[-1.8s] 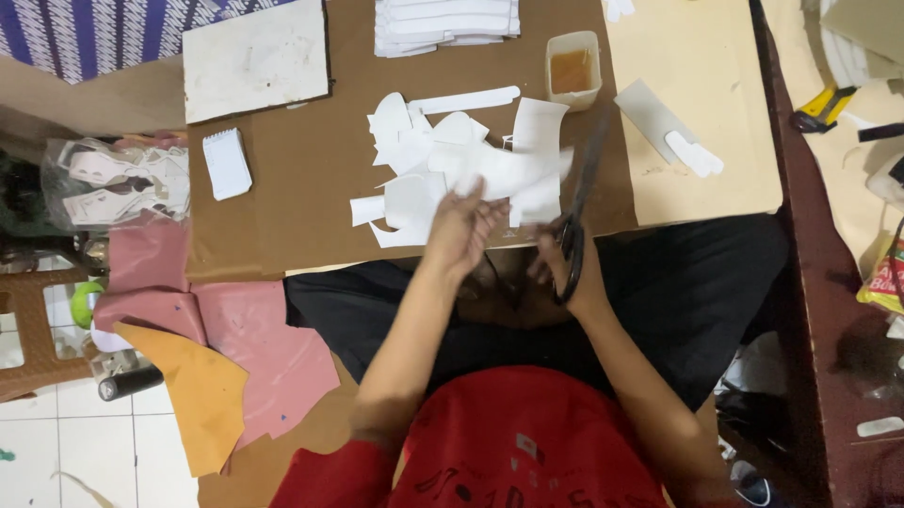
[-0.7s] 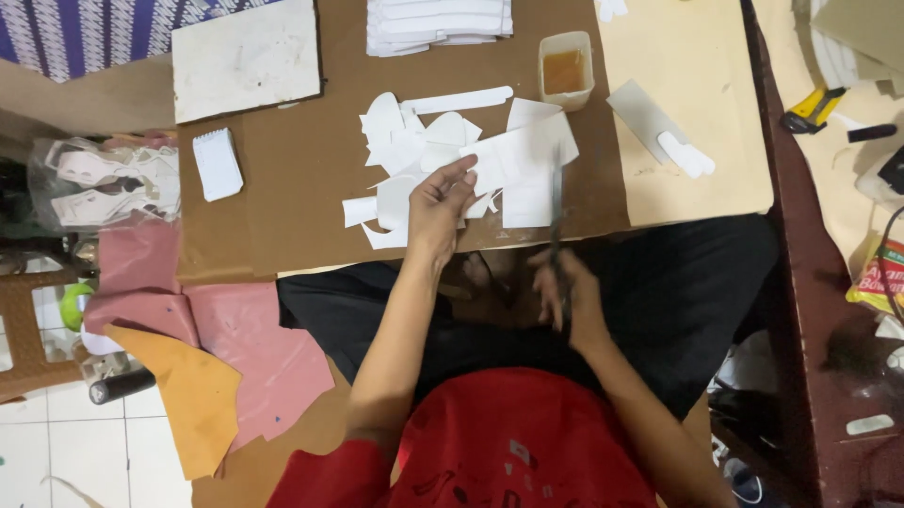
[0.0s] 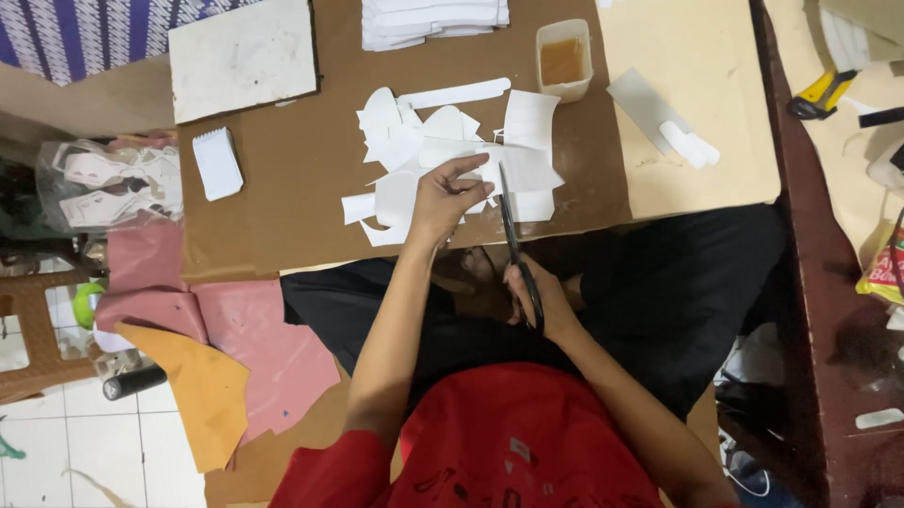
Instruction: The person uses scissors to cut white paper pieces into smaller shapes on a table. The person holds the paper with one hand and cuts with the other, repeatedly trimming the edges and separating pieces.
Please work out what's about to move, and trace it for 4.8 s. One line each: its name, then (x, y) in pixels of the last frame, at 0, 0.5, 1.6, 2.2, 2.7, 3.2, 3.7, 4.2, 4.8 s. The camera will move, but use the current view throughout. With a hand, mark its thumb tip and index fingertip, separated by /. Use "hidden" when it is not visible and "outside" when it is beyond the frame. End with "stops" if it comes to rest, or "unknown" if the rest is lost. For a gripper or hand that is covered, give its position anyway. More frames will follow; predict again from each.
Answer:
large black scissors: (517, 254) (514, 251) (512, 248) (511, 250) (510, 244) stops
right hand: (512, 265)/(504, 282) (510, 260)/(505, 287) (508, 262)/(502, 287) (503, 260)/(506, 295) (505, 255)/(502, 288) (500, 255)/(503, 290) (495, 254)/(501, 290) stops

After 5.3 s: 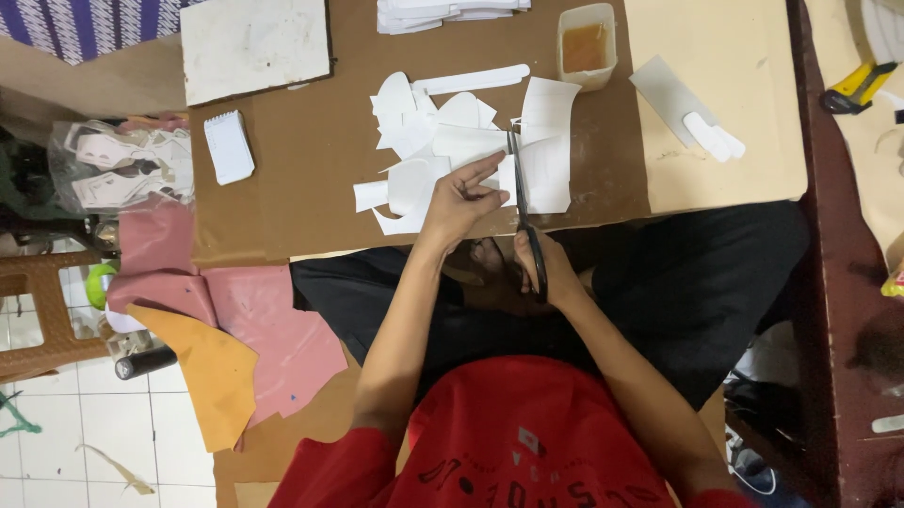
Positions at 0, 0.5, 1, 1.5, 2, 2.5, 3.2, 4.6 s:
small rounded white paper strip: (506, 175) (506, 181) (498, 180) (496, 167) (504, 168) (505, 165) (495, 166) (490, 145)
left hand: (508, 197)/(502, 156) (507, 164)/(508, 175) (504, 159)/(506, 166) (495, 155)/(497, 159) (508, 159)/(507, 163) (505, 163)/(503, 165) (501, 175)/(500, 171) (498, 151)/(486, 145)
right hand: (515, 231)/(516, 261) (516, 227)/(512, 251) (523, 227)/(519, 257) (523, 228)/(521, 262) (523, 227)/(517, 261) (526, 237)/(515, 249) (527, 243)/(521, 264) (501, 234)/(503, 245)

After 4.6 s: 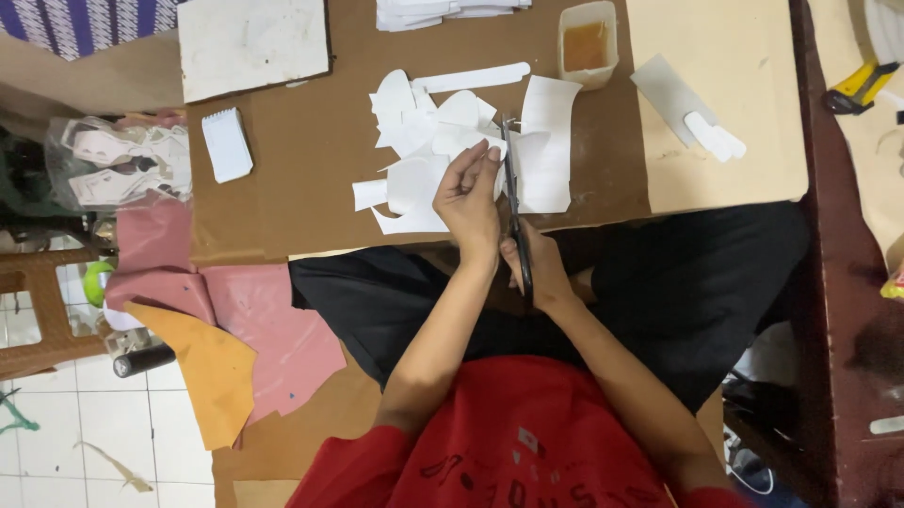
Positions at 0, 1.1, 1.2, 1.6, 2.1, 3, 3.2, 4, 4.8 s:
small rounded white paper strip: (489, 145) (488, 132) (488, 130) (490, 131) (489, 130) (506, 152) (506, 152) (498, 158) (491, 149)
left hand: (497, 152)/(485, 146) (492, 151)/(478, 131) (493, 150)/(479, 130) (493, 150)/(482, 128) (491, 151)/(482, 126) (503, 172)/(497, 139) (499, 156)/(486, 121) (502, 147)/(503, 153) (497, 139)/(499, 146)

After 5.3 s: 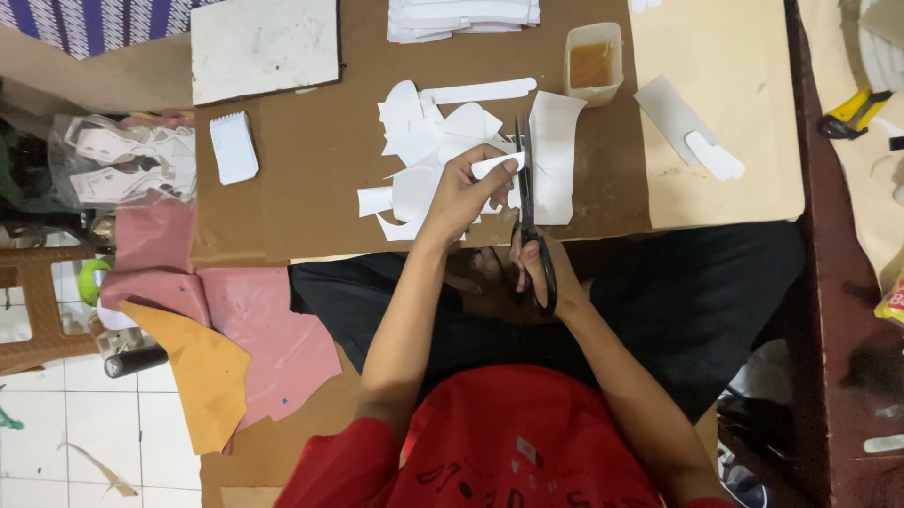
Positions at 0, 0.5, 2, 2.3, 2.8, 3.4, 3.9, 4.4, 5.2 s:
large black scissors: (528, 219) (526, 218) (637, 183) (738, 131) (600, 235) (561, 245) (585, 234) (608, 194) (525, 275)
white rectangular paper sheet: hidden hidden (527, 168) (498, 168) (472, 180) (459, 211) (474, 175) (532, 181) (514, 143)
small rounded white paper strip: (497, 165) (493, 151) (575, 210) (676, 155) stops
left hand: (516, 164)/(514, 173) (505, 153)/(503, 161) (575, 216)/(568, 208) (503, 173)/(479, 162) (491, 151)/(486, 143) (499, 183)/(501, 182) (464, 133)/(464, 146) (498, 192)/(469, 182) (489, 163)/(473, 136)
right hand: (528, 242)/(515, 260) (532, 237)/(522, 262) (590, 206)/(611, 203) (690, 160)/(722, 158) (578, 253)/(581, 236) (555, 287)/(570, 260) (556, 248)/(578, 261) (559, 212)/(580, 198) (519, 294)/(509, 297)

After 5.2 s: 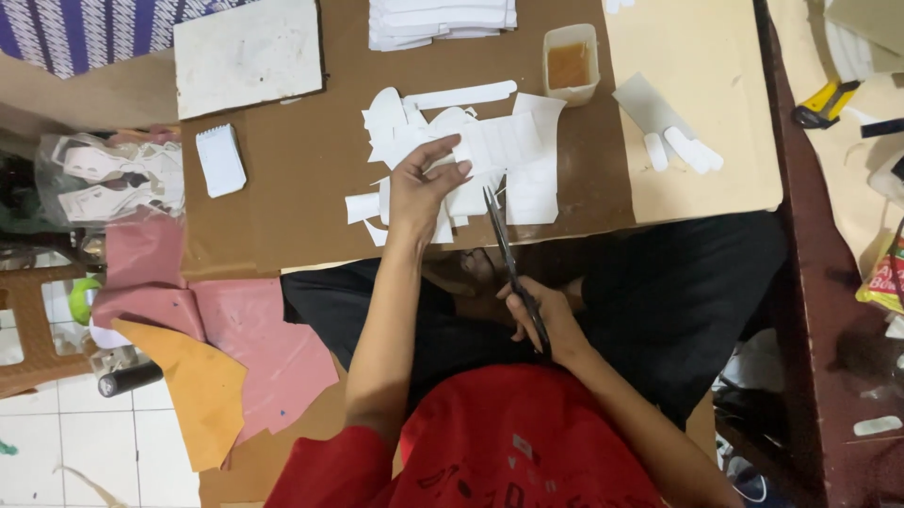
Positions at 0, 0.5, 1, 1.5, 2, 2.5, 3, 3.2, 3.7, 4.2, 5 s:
large black scissors: (513, 275) (510, 244) (512, 240) (512, 240) (512, 240) (513, 236) (514, 237) (514, 237) (513, 236) (514, 223) (514, 219)
white rectangular paper sheet: (494, 145) (521, 156) (523, 155) (525, 155) (524, 156) (532, 164) (533, 170) (516, 174) hidden hidden hidden
left hand: (471, 166)/(454, 140) (494, 186)/(477, 159) (496, 184)/(479, 158) (496, 186)/(481, 160) (497, 188)/(482, 161) (502, 191)/(489, 160) (503, 195)/(488, 164) (504, 196)/(491, 165) (501, 195)/(488, 163) (500, 204)/(494, 172) (500, 172)/(500, 183)
right hand: (507, 294)/(498, 298) (505, 262)/(500, 278) (507, 259)/(502, 278) (508, 258)/(503, 283) (504, 258)/(508, 289) (504, 254)/(507, 285) (503, 251)/(508, 285) (506, 247)/(509, 283) (502, 246)/(507, 282) (509, 228)/(510, 264) (515, 227)/(504, 255)

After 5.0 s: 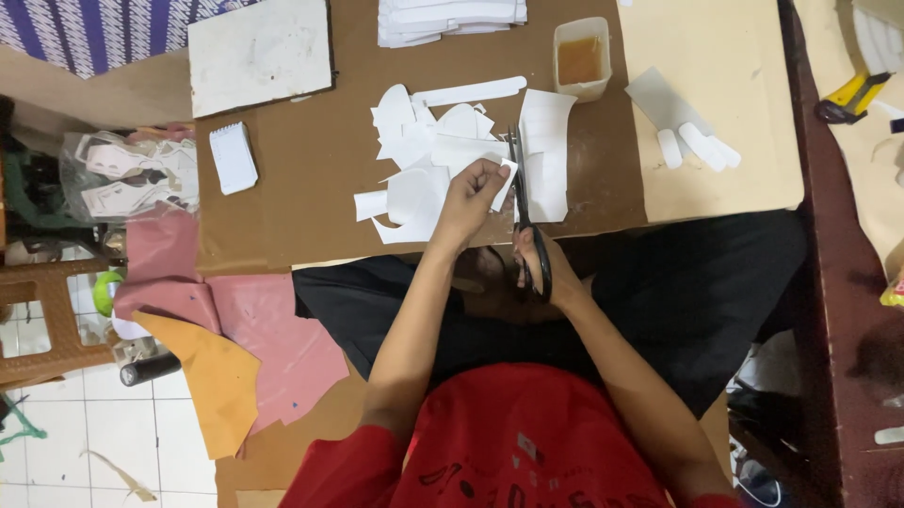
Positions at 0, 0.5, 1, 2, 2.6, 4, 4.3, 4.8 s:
small rounded white paper strip: (503, 185) (498, 170) (490, 162) (488, 164) (488, 164) (486, 151) (486, 146) (488, 142)
left hand: (509, 169)/(510, 180) (500, 163)/(501, 172) (495, 156)/(495, 160) (504, 159)/(500, 161) (504, 160)/(500, 160) (493, 159)/(476, 152) (489, 156)/(474, 146) (489, 153)/(473, 135)
right hand: (524, 224)/(514, 253) (522, 228)/(519, 264) (524, 234)/(523, 268) (521, 233)/(517, 255) (525, 235)/(525, 264) (513, 235)/(513, 260) stops

